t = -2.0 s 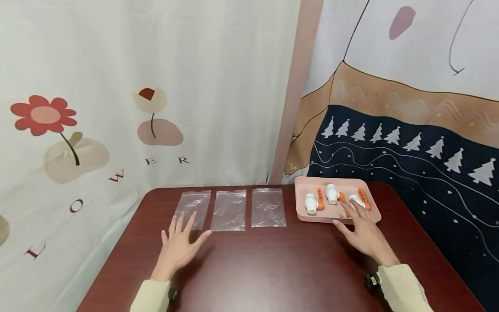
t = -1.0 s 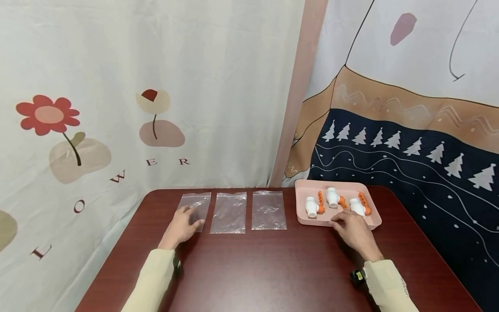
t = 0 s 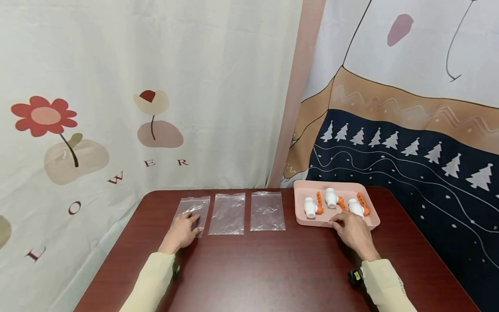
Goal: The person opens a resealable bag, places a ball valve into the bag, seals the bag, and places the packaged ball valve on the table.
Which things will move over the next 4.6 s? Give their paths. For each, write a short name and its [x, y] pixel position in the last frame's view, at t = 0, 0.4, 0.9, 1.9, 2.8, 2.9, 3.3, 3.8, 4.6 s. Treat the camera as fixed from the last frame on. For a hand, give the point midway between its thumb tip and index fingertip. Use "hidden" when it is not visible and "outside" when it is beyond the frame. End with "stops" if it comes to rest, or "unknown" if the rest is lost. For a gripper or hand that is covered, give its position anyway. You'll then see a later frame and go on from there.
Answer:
clear resealable plastic bag: [190, 216] [189, 221] [187, 226] [187, 230] [188, 230] [188, 229] [188, 229] [186, 231] [183, 233]
left hand: [192, 222] [191, 228] [189, 234] [184, 213] [172, 214] [173, 215] [172, 216] [169, 216] [167, 209]

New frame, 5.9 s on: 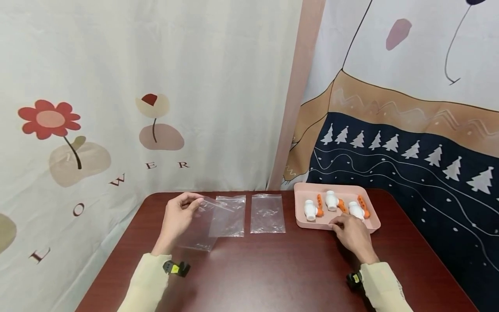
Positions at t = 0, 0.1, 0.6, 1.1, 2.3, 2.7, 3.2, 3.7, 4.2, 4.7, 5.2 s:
clear resealable plastic bag: [203, 224] [205, 225] [224, 229] [246, 231] [270, 242] [267, 242] [272, 237] [275, 236] stops
left hand: [195, 199] [199, 199] [215, 202] [233, 207] [266, 217] [264, 218] [261, 212] [271, 227] [271, 229] stops
right hand: [325, 226] [325, 226] [324, 227] [313, 217] [273, 225] [273, 229] [275, 228] [274, 228] [269, 232] [268, 229] [268, 225]

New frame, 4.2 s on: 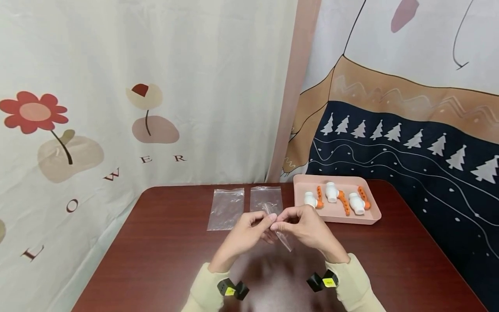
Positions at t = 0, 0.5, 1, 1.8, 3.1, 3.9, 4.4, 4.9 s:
clear resealable plastic bag: [275, 232] [275, 231] [274, 229] [269, 229] [271, 228] [270, 228] [269, 228] [262, 222]
left hand: [269, 224] [268, 223] [266, 223] [253, 228] [252, 219] [254, 215] [256, 214] [246, 208]
right hand: [267, 227] [267, 224] [267, 220] [275, 222] [284, 223] [285, 222] [282, 218] [287, 206]

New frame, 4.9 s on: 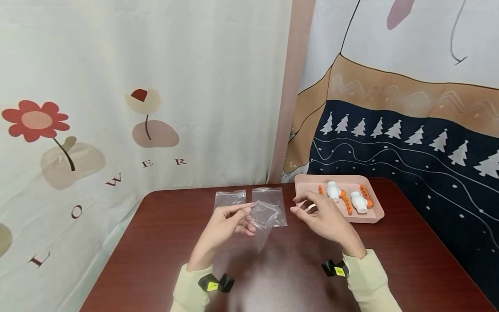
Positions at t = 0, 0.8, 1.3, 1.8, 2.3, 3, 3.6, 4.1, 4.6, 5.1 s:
white ball valve with orange handle: [334, 192] [334, 192] [334, 192] [333, 192] [332, 193] [331, 191] [335, 190] [334, 189] [330, 185] [316, 186]
right hand: [287, 207] [320, 192] [325, 186] [325, 193] [325, 197] [325, 197] [327, 190] [327, 187] [326, 181] [312, 182]

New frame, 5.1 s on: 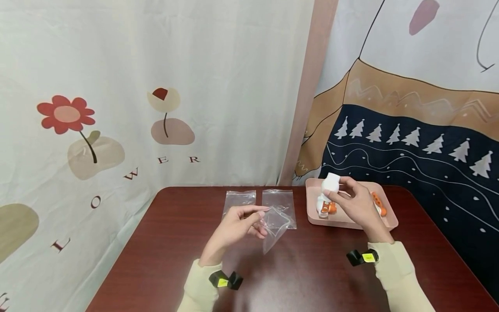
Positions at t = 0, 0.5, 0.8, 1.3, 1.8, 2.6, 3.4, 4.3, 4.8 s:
clear resealable plastic bag: [274, 226] [273, 227] [274, 227] [275, 230] [278, 233] [277, 236] [277, 237] [276, 233] [276, 232]
white ball valve with orange handle: [330, 188] [317, 190] [311, 194] [295, 204] [285, 215] [283, 221] [282, 230] [281, 223] [281, 226]
left hand: [260, 213] [261, 212] [261, 212] [264, 214] [266, 215] [268, 215] [270, 217] [266, 214] [266, 213]
right hand: [324, 185] [310, 189] [304, 191] [288, 203] [276, 215] [274, 225] [273, 234] [273, 225] [271, 227]

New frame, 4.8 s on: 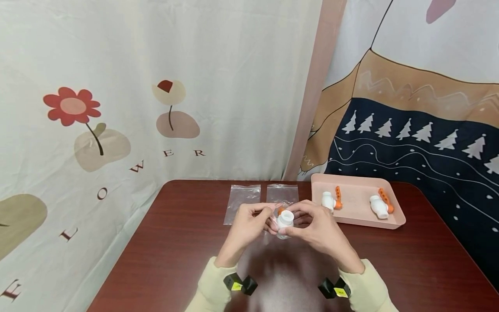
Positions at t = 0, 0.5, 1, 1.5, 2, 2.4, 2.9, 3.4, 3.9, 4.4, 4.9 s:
clear resealable plastic bag: [281, 228] [281, 226] [282, 228] [287, 235] [295, 240] [291, 230] [285, 227] [289, 223] [287, 224] [285, 222] [287, 232]
white ball valve with orange handle: [285, 222] [281, 226] [281, 223] [285, 234] [293, 239] [289, 232] [281, 227] [287, 226] [283, 224] [281, 224] [286, 234]
left hand: [271, 209] [268, 206] [267, 203] [272, 208] [272, 224] [268, 221] [268, 212] [267, 204] [264, 206] [270, 205] [280, 215]
right hand: [276, 223] [277, 221] [276, 230] [281, 230] [292, 226] [301, 217] [301, 216] [303, 208] [301, 207] [301, 204] [283, 220]

